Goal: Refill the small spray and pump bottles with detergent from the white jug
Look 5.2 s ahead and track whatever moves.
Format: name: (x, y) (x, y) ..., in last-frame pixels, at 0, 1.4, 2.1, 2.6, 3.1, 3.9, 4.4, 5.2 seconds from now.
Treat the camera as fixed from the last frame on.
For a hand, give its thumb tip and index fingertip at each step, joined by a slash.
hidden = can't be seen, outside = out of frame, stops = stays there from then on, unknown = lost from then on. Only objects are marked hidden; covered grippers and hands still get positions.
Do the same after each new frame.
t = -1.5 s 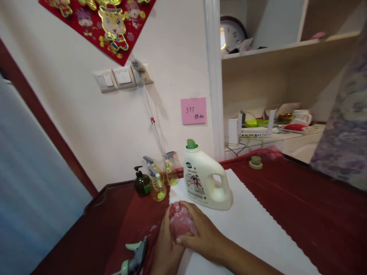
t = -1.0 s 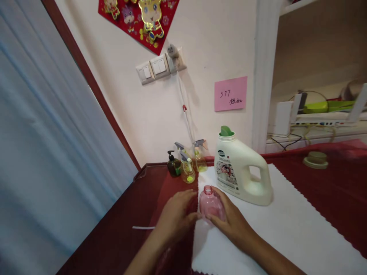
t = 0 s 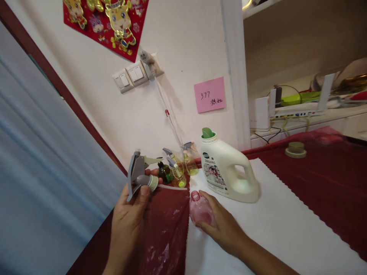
grey and green trigger spray head: (139, 175) (192, 185) (193, 184) (193, 185) (192, 187) (191, 190) (188, 188) (190, 186)
left hand: (148, 182)/(146, 171) (197, 191)/(194, 186) (200, 194)/(192, 186) (193, 193)/(193, 188) unknown

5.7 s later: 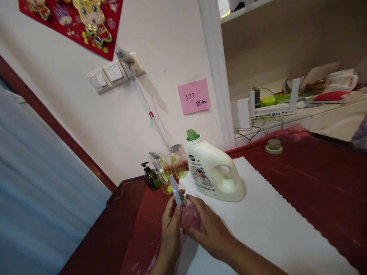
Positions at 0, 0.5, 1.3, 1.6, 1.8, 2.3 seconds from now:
pink translucent spray bottle: (190, 217) (189, 217) (188, 226) (189, 228) stops
left hand: (181, 201)/(181, 193) (182, 202)/(183, 196) (180, 204)/(186, 196) (187, 206)/(182, 196) (185, 207)/(183, 196) (180, 204)/(182, 195)
right hand: (192, 232)/(187, 196) (193, 232)/(186, 196) (183, 193)/(181, 194) stops

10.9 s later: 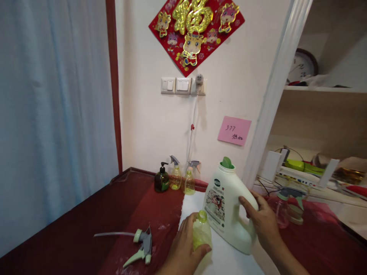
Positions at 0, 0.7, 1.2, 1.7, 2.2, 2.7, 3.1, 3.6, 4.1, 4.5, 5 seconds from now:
white detergent jug: (229, 208) (270, 240) (273, 235) (284, 229) (292, 230) (292, 229) (292, 228) (291, 228) (294, 227) (297, 227) (298, 226)
right hand: (240, 194)/(244, 190) (277, 243)/(274, 217) (270, 248)/(266, 221) (266, 239)/(259, 216) (267, 238)/(259, 215) (266, 238)/(258, 215) (263, 236)/(255, 215) (264, 235)/(255, 215) (268, 236)/(259, 214) (271, 237)/(262, 215) (274, 237)/(263, 214)

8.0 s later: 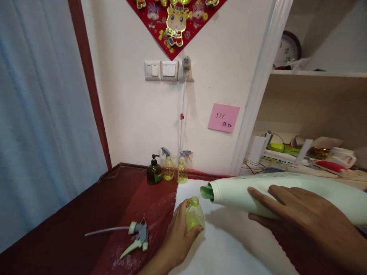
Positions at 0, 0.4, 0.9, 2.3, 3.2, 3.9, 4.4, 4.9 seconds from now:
white detergent jug: (283, 199) (284, 198) (284, 198) (283, 201) (231, 181) (240, 186) stops
left hand: (196, 227)/(186, 202) (197, 226)/(186, 202) (197, 226)/(187, 202) (197, 225)/(188, 201) (196, 220)/(185, 198) (193, 215)/(181, 195) (186, 233)/(181, 196) (133, 238)/(144, 219)
right hand: (262, 210)/(252, 192) (262, 210)/(252, 192) (262, 210)/(252, 192) (257, 210)/(251, 192) (243, 171)/(248, 169) (218, 200)/(221, 183) (195, 221)/(196, 199) (195, 222)/(195, 201)

